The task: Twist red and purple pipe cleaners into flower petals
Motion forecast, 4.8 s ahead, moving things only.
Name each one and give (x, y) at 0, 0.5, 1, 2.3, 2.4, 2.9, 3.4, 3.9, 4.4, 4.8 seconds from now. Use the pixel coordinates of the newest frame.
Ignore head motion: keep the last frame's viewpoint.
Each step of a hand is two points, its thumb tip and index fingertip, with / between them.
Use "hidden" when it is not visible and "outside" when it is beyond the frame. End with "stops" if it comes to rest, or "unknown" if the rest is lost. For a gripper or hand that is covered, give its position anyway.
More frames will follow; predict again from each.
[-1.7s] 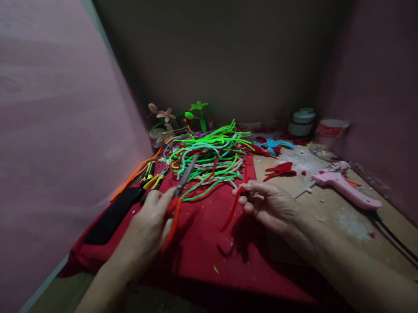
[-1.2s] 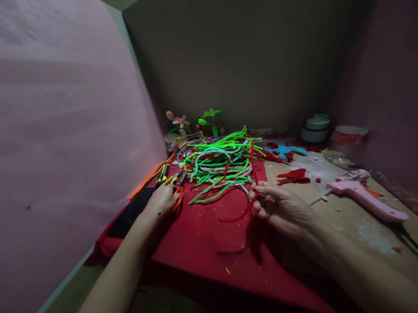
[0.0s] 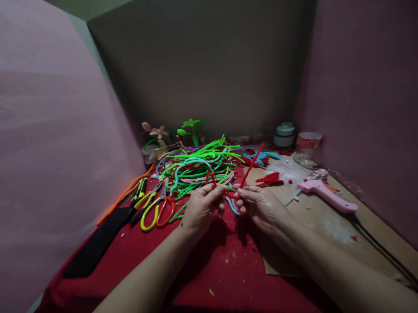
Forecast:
red pipe cleaner: (235, 193) (236, 202) (219, 194) (223, 194) stops
left hand: (223, 187)/(228, 191) (229, 200)/(229, 194) (217, 185)/(216, 190) (229, 199)/(231, 198) (229, 199)/(229, 198) (228, 197)/(230, 198) (227, 195)/(230, 201) (228, 196)/(226, 207) (230, 200)/(229, 201) (229, 199)/(229, 203)
right hand: (237, 191)/(235, 187) (233, 198)/(233, 194) (232, 205)/(226, 193) (227, 208)/(232, 201) (228, 206)/(230, 206) (230, 206)/(231, 205) (232, 202)/(229, 202) (230, 208)/(232, 205) (226, 210)/(228, 213) (228, 208)/(227, 211)

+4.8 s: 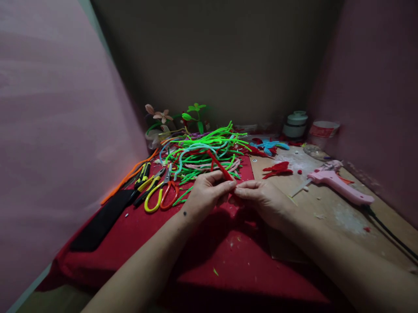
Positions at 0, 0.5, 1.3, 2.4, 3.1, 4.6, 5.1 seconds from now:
red pipe cleaner: (230, 178) (234, 177) (242, 172) (234, 187) (233, 187) (236, 185) (237, 188)
left hand: (237, 182)/(236, 187) (237, 182)/(238, 185) (247, 194)/(241, 186) (235, 191)/(236, 191) (232, 195)/(232, 198) (235, 190)/(230, 195) (232, 193)/(234, 196)
right hand: (235, 192)/(233, 196) (236, 189)/(237, 192) (240, 182)/(242, 184) (236, 199)/(240, 199) (236, 200)/(240, 204) (236, 195)/(234, 200) (239, 193)/(235, 196)

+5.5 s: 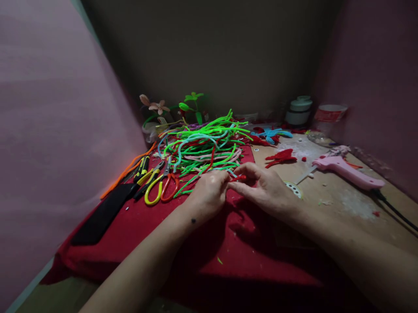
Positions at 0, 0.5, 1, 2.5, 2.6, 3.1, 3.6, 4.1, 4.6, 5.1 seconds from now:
red pipe cleaner: (237, 178) (233, 180) (231, 178) (236, 186) (236, 186) (234, 180) (232, 183) (232, 185) (232, 190) (247, 168)
left hand: (228, 184)/(230, 190) (225, 177)/(224, 185) (222, 177)/(221, 184) (239, 178)/(234, 179) (239, 177)/(234, 179) (233, 171)/(230, 173) (232, 174)/(229, 180) (232, 175)/(228, 182) (232, 179)/(228, 185) (241, 186)/(249, 183)
right hand: (233, 185)/(233, 181) (236, 178)/(242, 185) (238, 175)/(238, 189) (232, 183)/(235, 195) (232, 186)/(233, 196) (231, 187)/(234, 195) (234, 190)/(238, 200) (231, 193)/(239, 203) (231, 195)/(232, 205) (245, 173)/(246, 171)

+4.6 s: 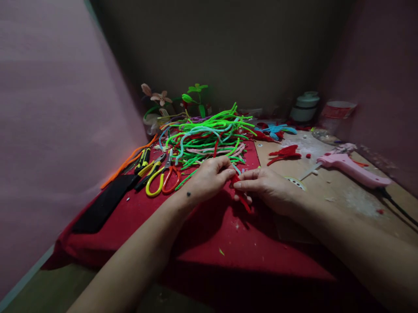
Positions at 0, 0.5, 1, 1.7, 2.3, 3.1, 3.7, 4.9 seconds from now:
red pipe cleaner: (236, 183) (252, 161) (250, 163) (249, 163) (248, 163) (248, 167) (251, 163) (252, 161)
left hand: (236, 172)/(232, 178) (245, 179)/(254, 176) (250, 186)/(256, 189) (244, 167)/(237, 147) (243, 174)/(244, 154) (244, 177)/(251, 161) (244, 177)/(252, 166) (254, 181)/(246, 164)
right hand: (235, 188)/(235, 198) (249, 167)/(250, 165) (248, 168)/(255, 172) (248, 175)/(250, 175) (248, 177)/(251, 177) (246, 181)/(250, 182) (248, 175)/(254, 179) (250, 167)/(257, 172)

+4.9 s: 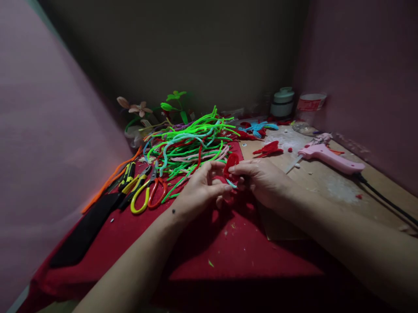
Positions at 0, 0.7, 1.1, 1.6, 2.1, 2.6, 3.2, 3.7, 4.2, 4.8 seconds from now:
left hand: (235, 185)/(227, 168) (234, 187)/(230, 189) (230, 176)/(228, 182) (224, 175)/(222, 177) (226, 178)/(222, 176) (223, 181)/(223, 177) (221, 179)/(225, 176) (226, 177)/(228, 173) (230, 177)/(229, 176) (226, 172)/(229, 182)
right hand: (230, 172)/(237, 176) (231, 174)/(240, 176) (230, 172)/(241, 177) (226, 180)/(228, 180) (226, 170)/(231, 172) (230, 174)/(230, 180) (230, 163)/(231, 165) (224, 173)/(227, 169) (230, 160)/(229, 163) (231, 160)/(233, 167)

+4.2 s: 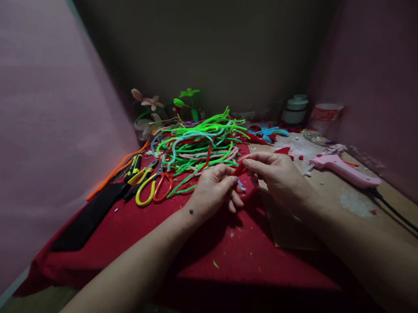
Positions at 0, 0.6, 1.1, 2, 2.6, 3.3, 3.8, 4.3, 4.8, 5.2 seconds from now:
left hand: (242, 178)/(240, 177) (238, 173)/(240, 183) (238, 174)/(237, 180) (244, 183)/(238, 188) (239, 185)/(235, 193) (238, 179)/(236, 186) (237, 172)/(234, 178) (235, 174)/(235, 177) (235, 180)/(238, 184) (235, 180)/(235, 183)
right hand: (245, 161)/(242, 163) (245, 161)/(245, 168) (242, 164)/(245, 165) (242, 165)/(243, 171) (239, 167)/(243, 174) (239, 166)/(243, 177) (237, 171)/(238, 175) (239, 177)/(239, 178) (241, 179)/(241, 182) (241, 183)/(241, 184)

